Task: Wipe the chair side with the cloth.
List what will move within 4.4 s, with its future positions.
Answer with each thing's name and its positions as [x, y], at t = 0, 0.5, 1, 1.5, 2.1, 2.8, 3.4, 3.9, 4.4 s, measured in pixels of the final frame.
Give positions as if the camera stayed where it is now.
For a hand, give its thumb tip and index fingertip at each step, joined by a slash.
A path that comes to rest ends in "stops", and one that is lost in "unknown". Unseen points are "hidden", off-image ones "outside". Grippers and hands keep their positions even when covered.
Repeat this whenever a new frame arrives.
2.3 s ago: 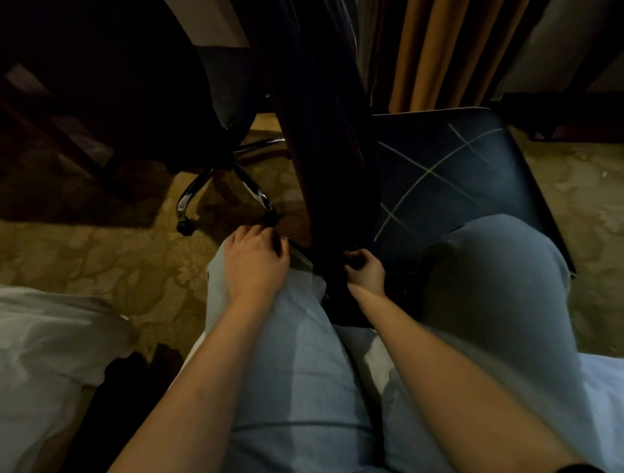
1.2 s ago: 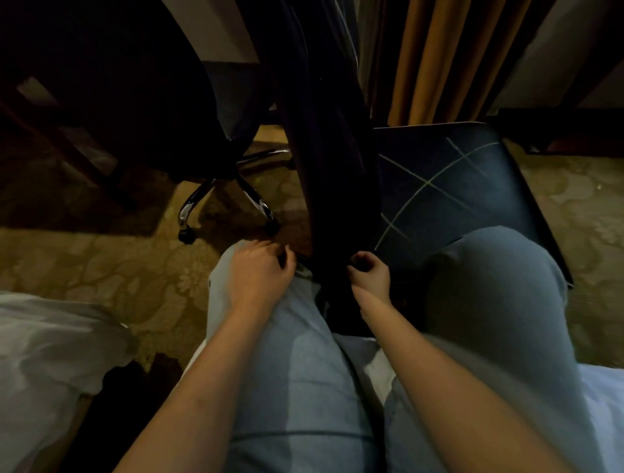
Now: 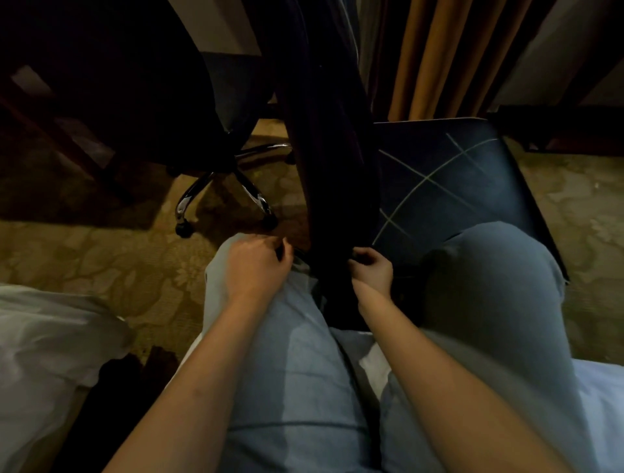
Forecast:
small dark cloth: [361, 258] [350, 273] [352, 268] [354, 267] [351, 268] [352, 266] [351, 266] [348, 275] [350, 264]
right hand: [346, 262]/[348, 253] [339, 278]/[343, 264] [341, 271]/[346, 256] [341, 273]/[341, 264] [339, 274]/[335, 263] [343, 269]/[340, 257] [341, 271]/[337, 261] [338, 280]/[333, 266] [339, 267]/[333, 250]

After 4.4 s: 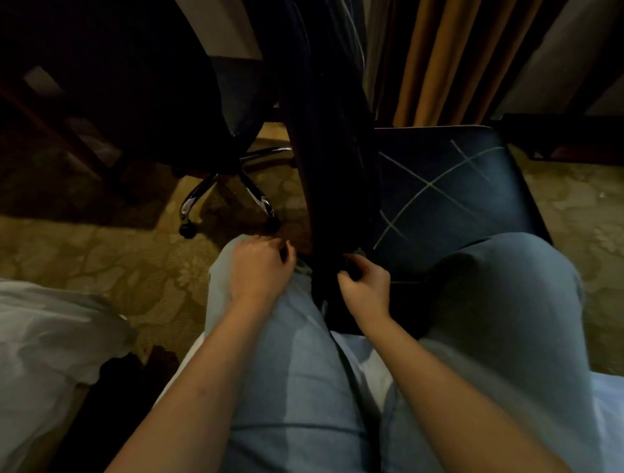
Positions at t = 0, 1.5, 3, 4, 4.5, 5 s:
small dark cloth: [352, 268] [352, 268] [353, 265] [358, 230] [355, 247] [358, 220]
right hand: [342, 271]/[336, 254] [340, 270]/[334, 251] [340, 268]/[337, 246] [342, 231]/[336, 210] [341, 249]/[335, 234] [341, 221]/[335, 201]

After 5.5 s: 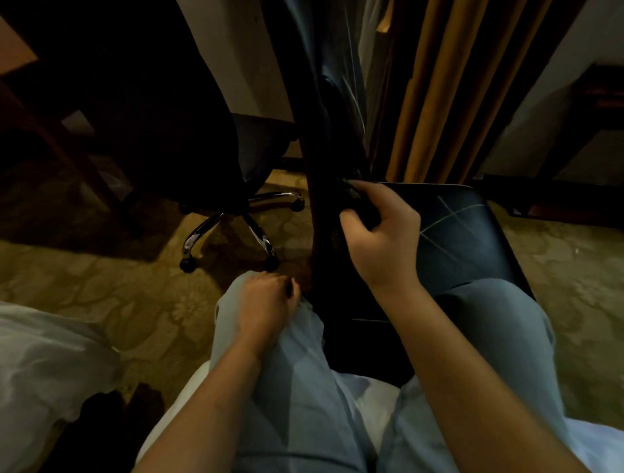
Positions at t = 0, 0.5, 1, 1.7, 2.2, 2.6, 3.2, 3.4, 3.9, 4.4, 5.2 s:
small dark cloth: [362, 206] [361, 201] [361, 203] [363, 195] [358, 155] [386, 129] [382, 197] [371, 159] [384, 226] [382, 218] [382, 230]
right hand: [346, 205]/[343, 182] [344, 202]/[341, 178] [343, 206]/[339, 182] [342, 199]/[338, 175] [336, 169]/[336, 124] [365, 130]/[379, 99] [367, 201]/[376, 196] [354, 165]/[368, 154] [367, 233]/[382, 227] [366, 224]/[383, 218] [372, 237]/[375, 225]

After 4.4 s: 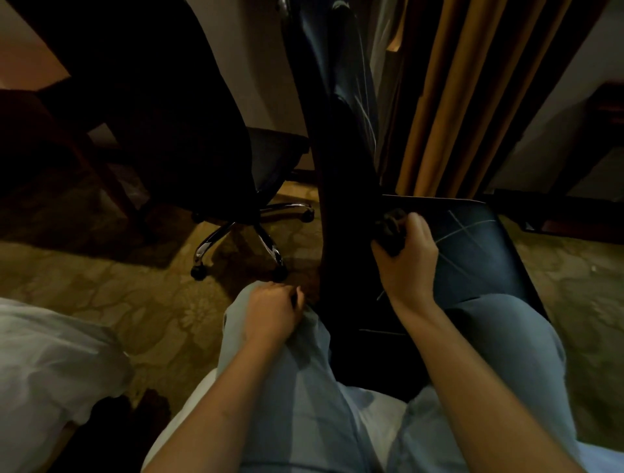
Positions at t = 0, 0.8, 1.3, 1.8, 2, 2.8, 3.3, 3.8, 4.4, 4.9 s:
small dark cloth: [391, 231] [390, 243] [387, 218] [386, 212] [388, 238] [387, 259] [390, 228] [396, 245] [393, 265] [386, 284]
right hand: [374, 237]/[392, 232] [381, 250]/[384, 238] [371, 225]/[382, 210] [372, 219]/[383, 205] [369, 244]/[385, 234] [368, 261]/[383, 251] [374, 232]/[387, 218] [380, 250]/[392, 239] [378, 265]/[388, 259] [370, 288]/[382, 284]

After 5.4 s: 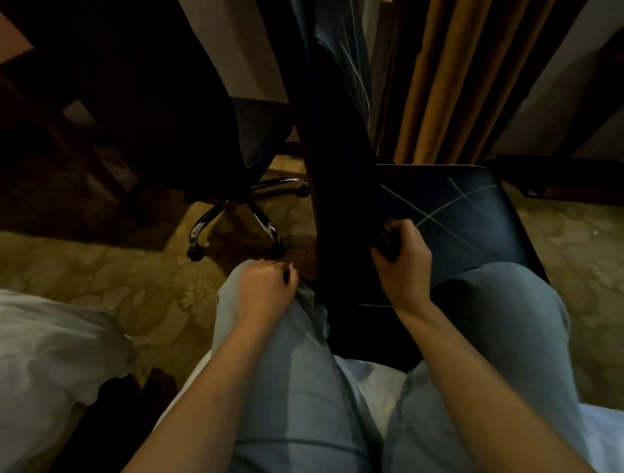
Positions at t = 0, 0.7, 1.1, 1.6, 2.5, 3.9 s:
small dark cloth: [389, 241] [386, 250] [385, 260] [390, 237] [388, 254] [368, 275]
left hand: [290, 265]/[288, 282] [293, 262]/[289, 278] [338, 231]/[332, 235] [294, 244]/[291, 240] [279, 258]/[278, 268] [279, 257]/[278, 261]
right hand: [370, 243]/[384, 239] [371, 254]/[379, 248] [371, 266]/[377, 258] [372, 244]/[384, 231] [371, 257]/[381, 249] [351, 276]/[359, 274]

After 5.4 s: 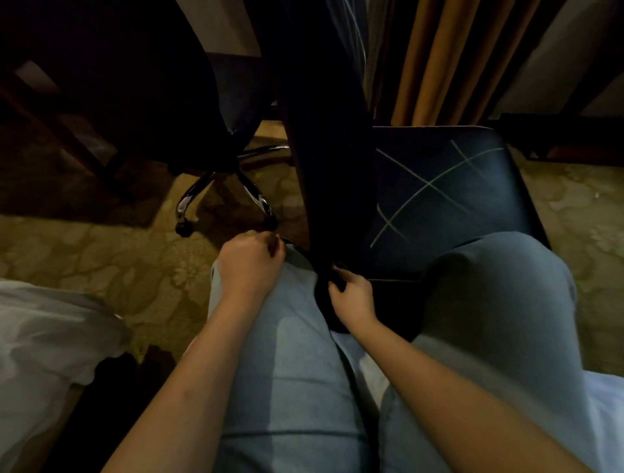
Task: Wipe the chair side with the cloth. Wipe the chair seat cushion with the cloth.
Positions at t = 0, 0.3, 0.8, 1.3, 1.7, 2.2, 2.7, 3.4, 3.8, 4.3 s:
small dark cloth: [336, 280] [344, 276] [392, 257] [355, 268] [360, 276] [386, 270] [375, 268] [402, 270] [404, 270] [439, 275]
left hand: [277, 236]/[274, 246] [299, 242]/[291, 251] [319, 249]/[308, 232] [326, 252]/[309, 234] [326, 252]/[305, 244] [321, 244]/[300, 233] [320, 242]/[300, 229] [319, 241]/[301, 229] [319, 241]/[301, 225] [320, 242]/[303, 262]
right hand: [334, 280]/[333, 265] [340, 279]/[336, 265] [393, 272]/[393, 250] [345, 296]/[338, 267] [349, 309]/[344, 272] [377, 300]/[374, 271] [361, 290]/[361, 266] [392, 302]/[387, 277] [392, 301]/[384, 270] [421, 300]/[427, 267]

